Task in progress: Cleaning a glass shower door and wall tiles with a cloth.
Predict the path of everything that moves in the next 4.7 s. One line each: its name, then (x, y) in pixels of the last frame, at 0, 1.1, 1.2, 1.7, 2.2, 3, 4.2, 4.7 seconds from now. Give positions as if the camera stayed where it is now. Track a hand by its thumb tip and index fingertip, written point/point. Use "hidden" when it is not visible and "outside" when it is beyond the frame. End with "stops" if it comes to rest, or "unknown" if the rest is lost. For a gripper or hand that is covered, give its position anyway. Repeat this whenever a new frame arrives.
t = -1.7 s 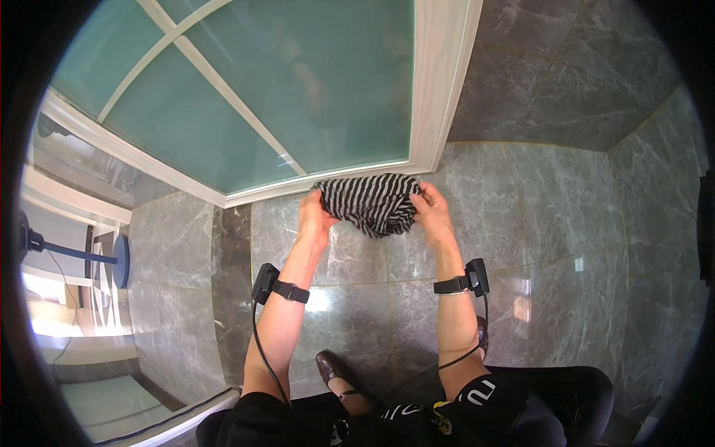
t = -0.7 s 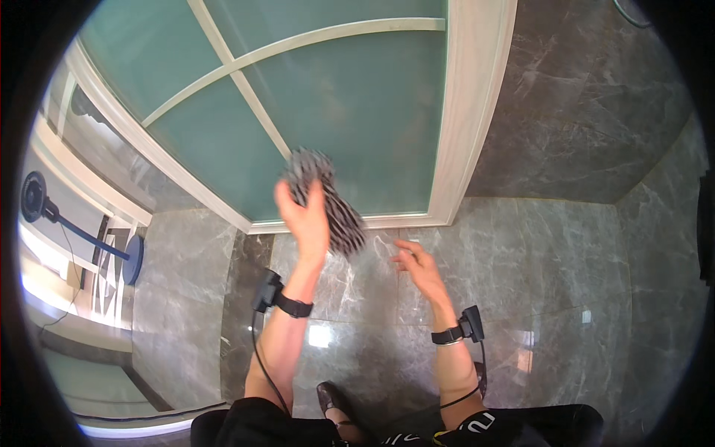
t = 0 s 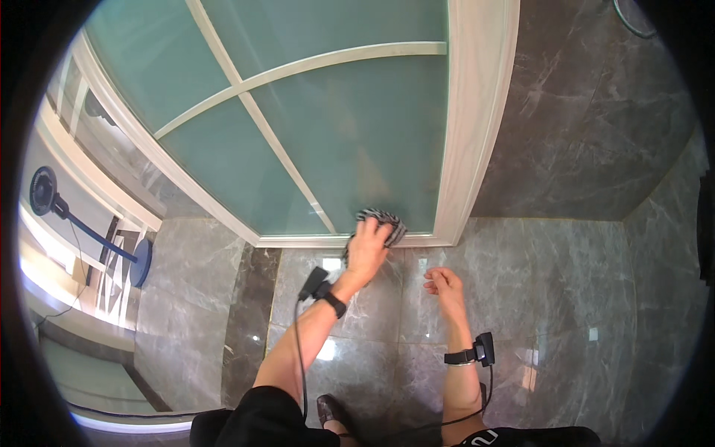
black and white striped cloth: (377, 229) (386, 245) (374, 237) (271, 126) (344, 232) (351, 249) (330, 245) (388, 245)
left hand: (383, 244)/(390, 224) (390, 256)/(400, 244) (374, 257)/(387, 238) (302, 136)/(292, 101) (347, 239)/(345, 216) (355, 261)/(359, 242) (333, 254)/(337, 239) (392, 253)/(394, 238)
right hand: (434, 271)/(427, 271) (438, 270)/(431, 271) (438, 273)/(431, 274) (433, 279)/(428, 281) (433, 284)/(427, 285) (433, 290)/(428, 291) (463, 239)/(476, 222) (467, 239)/(484, 222)

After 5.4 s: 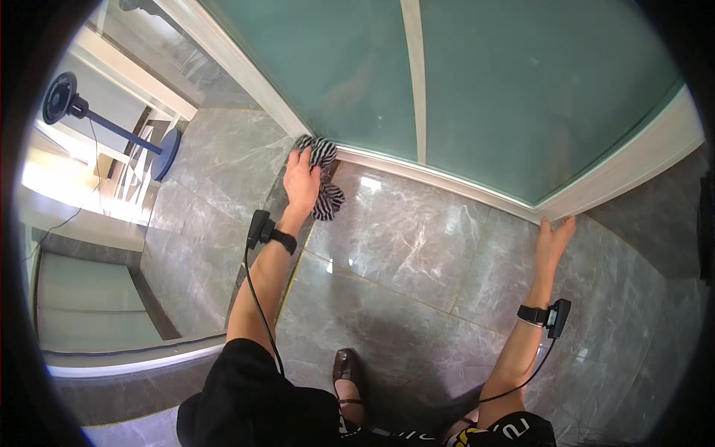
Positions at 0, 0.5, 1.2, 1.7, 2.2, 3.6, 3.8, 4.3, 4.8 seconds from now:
black and white striped cloth: (320, 174) (358, 167) (359, 167) (472, 210) (447, 219) (432, 221) (431, 220) (435, 224) (446, 226)
left hand: (315, 170)/(308, 154) (358, 176)/(355, 153) (362, 172)/(360, 156) (495, 220)/(500, 203) (448, 192)/(430, 182) (434, 186)/(426, 183) (433, 184)/(425, 183) (444, 188)/(431, 187) (460, 194)/(444, 192)

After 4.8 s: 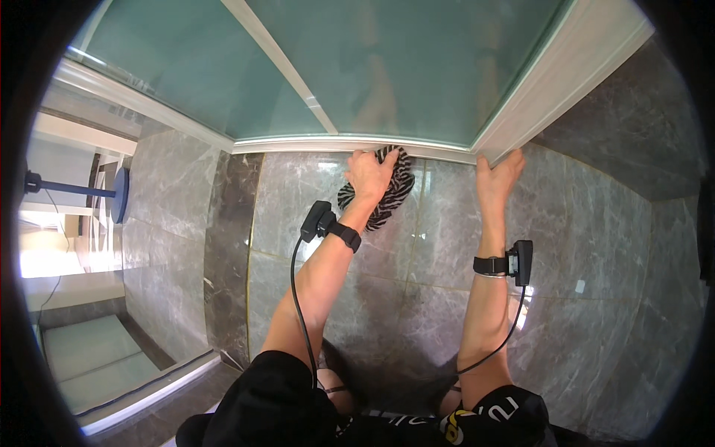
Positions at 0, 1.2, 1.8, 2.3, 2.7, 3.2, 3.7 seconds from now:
black and white striped cloth: (385, 188) (387, 185) (387, 186) (322, 189) (293, 182) (439, 184) (457, 197)
left hand: (392, 151)/(376, 153) (394, 152)/(379, 155) (396, 153)/(380, 154) (276, 158)/(286, 162) (279, 145)/(270, 149) (468, 165)/(460, 162) (473, 182)/(468, 182)
right hand: (483, 156)/(512, 144) (485, 157)/(517, 143) (486, 156)/(517, 144) (493, 158)/(522, 147) (487, 156)/(516, 146) (482, 164)/(498, 142) (494, 180)/(507, 165)

